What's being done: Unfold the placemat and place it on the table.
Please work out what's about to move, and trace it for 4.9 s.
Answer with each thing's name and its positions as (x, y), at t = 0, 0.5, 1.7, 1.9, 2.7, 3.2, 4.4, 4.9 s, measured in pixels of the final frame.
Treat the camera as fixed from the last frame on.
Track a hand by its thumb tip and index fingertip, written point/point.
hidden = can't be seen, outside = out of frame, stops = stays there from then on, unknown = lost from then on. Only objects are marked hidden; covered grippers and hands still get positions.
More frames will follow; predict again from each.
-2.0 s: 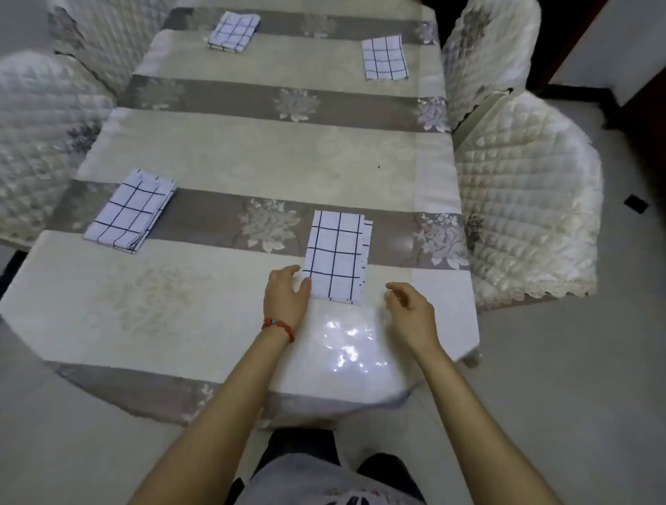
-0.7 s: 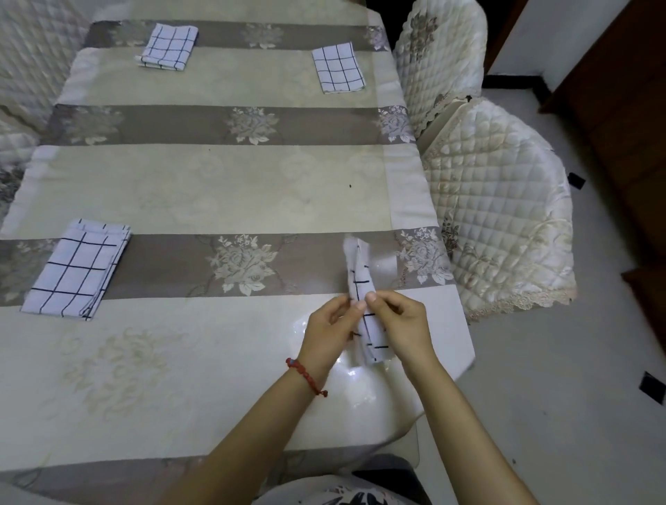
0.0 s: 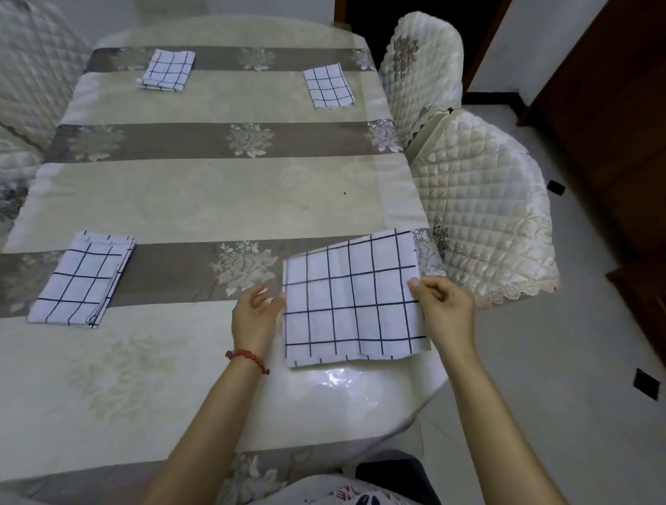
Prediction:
white placemat with black grid: (354, 300) (395, 310) (410, 249) (412, 243) (440, 331) (463, 334) outside outside
left hand: (284, 292)/(275, 287) (380, 294)/(393, 304) (347, 217)/(342, 246) (330, 214)/(330, 233) (444, 258)/(460, 258) (465, 270)/(480, 280) outside outside
right hand: (410, 278)/(409, 284) (376, 313)/(387, 315) (495, 285)/(500, 285) (504, 250)/(510, 252) (436, 233)/(449, 252) (482, 256)/(492, 273) outside outside

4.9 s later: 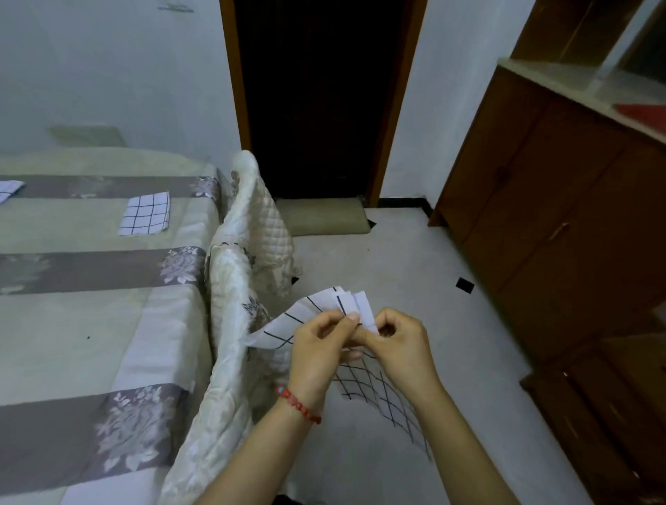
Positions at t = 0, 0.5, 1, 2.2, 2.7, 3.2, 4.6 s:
white placemat with black grid: (354, 349) (320, 263) (233, 236) outside (22, 370) (41, 371) (45, 390)
left hand: (355, 313)/(362, 324) (267, 236)/(279, 241) (75, 235)/(99, 235) outside outside outside outside
right hand: (346, 326)/(372, 341) (306, 223)/(314, 229) (198, 155)/(220, 170) (28, 192)/(18, 187) (145, 262)/(128, 272) (103, 255)/(96, 262) (116, 287)/(125, 280)

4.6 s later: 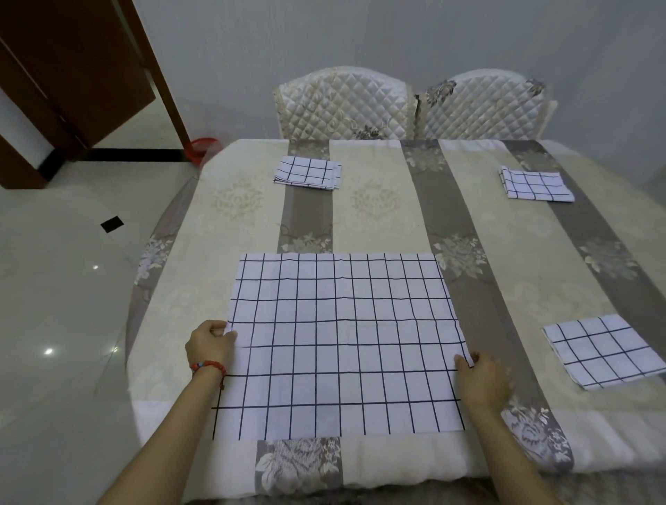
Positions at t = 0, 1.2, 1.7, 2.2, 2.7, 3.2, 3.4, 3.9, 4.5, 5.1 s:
white placemat with black grid: (341, 338) (357, 328) stops
white placemat with black grid: (603, 351) (603, 351) (603, 351) (603, 351) (603, 351) (575, 349) (568, 349) (603, 337) outside outside
left hand: (232, 332)/(224, 326) (335, 342)/(325, 318) (305, 304)/(281, 282) (320, 329)/(301, 302) (313, 345)/(284, 322) (539, 348)/(521, 324) (556, 348)/(541, 337) (625, 325)/(611, 295) outside outside
right hand: (460, 358)/(474, 361) (367, 297)/(376, 273) (402, 336)/(412, 310) (403, 336)/(411, 310) (409, 334)/(413, 311) (622, 341)/(619, 329) (639, 352)/(652, 345) (665, 316)/(661, 313) outside outside

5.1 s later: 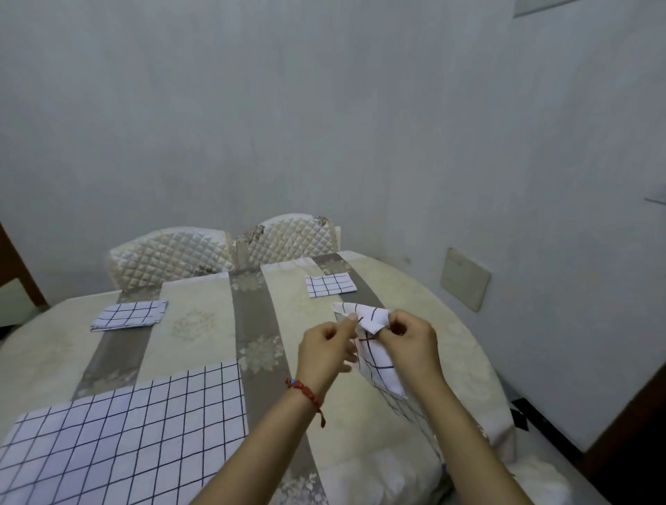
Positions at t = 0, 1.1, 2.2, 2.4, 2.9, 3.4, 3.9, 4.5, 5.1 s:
white placemat with black grid: (383, 359) (403, 375) (411, 397) (389, 380) (350, 338) (349, 311) (357, 365) (357, 381) (354, 385)
left hand: (354, 313)/(356, 338) (394, 299)/(379, 312) (392, 325)/(400, 339) (346, 318)/(349, 330) (271, 275)/(268, 280) (245, 299)/(248, 298) (270, 427)/(277, 422) (266, 425)/(267, 419) (274, 386)/(257, 380)
right hand: (371, 324)/(382, 337) (446, 339)/(450, 344) (394, 347)/(398, 340) (417, 331)/(427, 333) (428, 280)/(439, 284) (448, 296)/(446, 293) (467, 384)/(451, 373) (445, 367)/(440, 367) (413, 360)/(429, 363)

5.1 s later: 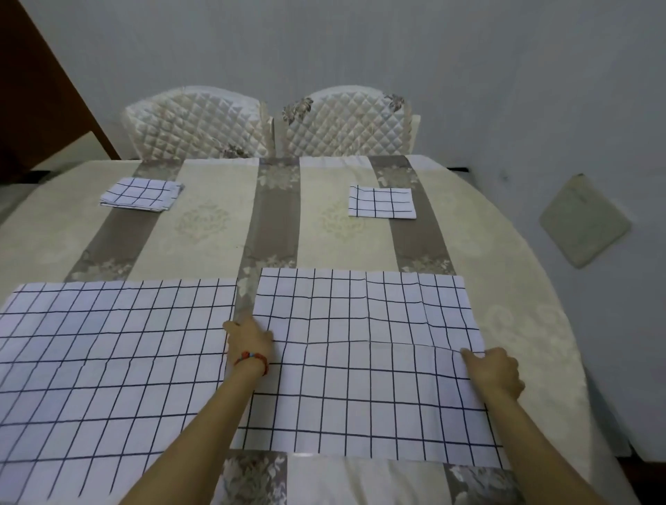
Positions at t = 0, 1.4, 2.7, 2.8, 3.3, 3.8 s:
left hand: (268, 331)/(250, 315) (257, 339)/(250, 351) (363, 364)/(353, 331) (364, 363)/(350, 330) (361, 368)/(347, 343) (362, 364)/(349, 331)
right hand: (463, 347)/(486, 357) (486, 345)/(490, 353) (410, 337)/(418, 313) (371, 357)/(362, 329) (358, 322)/(353, 298) (370, 338)/(369, 309)

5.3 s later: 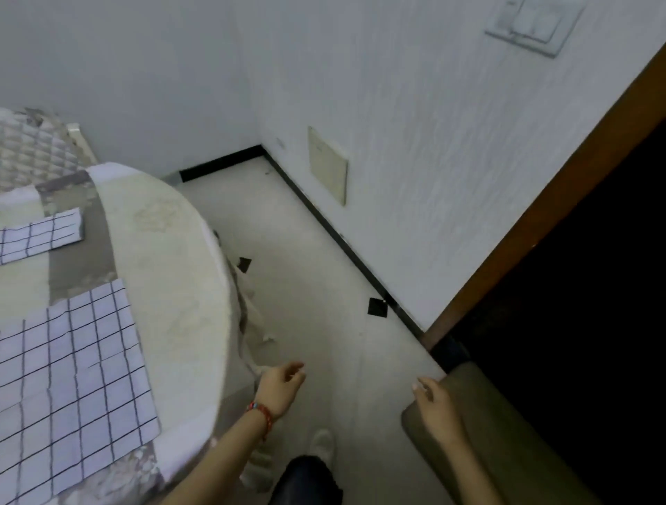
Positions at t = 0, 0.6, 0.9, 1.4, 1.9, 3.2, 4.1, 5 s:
white placemat with black grid: (40, 235) (40, 235) (40, 235) (40, 235) (40, 235) (40, 235) (43, 214) (61, 174)
left hand: (303, 371)/(302, 364) (299, 254)/(300, 258) (281, 239)/(286, 236) (263, 231)/(267, 231) (209, 173)/(216, 169) (88, 215)/(83, 225) (56, 212)/(56, 205) (40, 175)/(42, 170)
right hand: (412, 387)/(415, 379) (395, 269)/(395, 273) (362, 212)/(361, 215) (305, 174)/(304, 180) (261, 150)/(261, 156) (70, 185)/(69, 195) (31, 196)/(35, 206) (41, 156)/(44, 157)

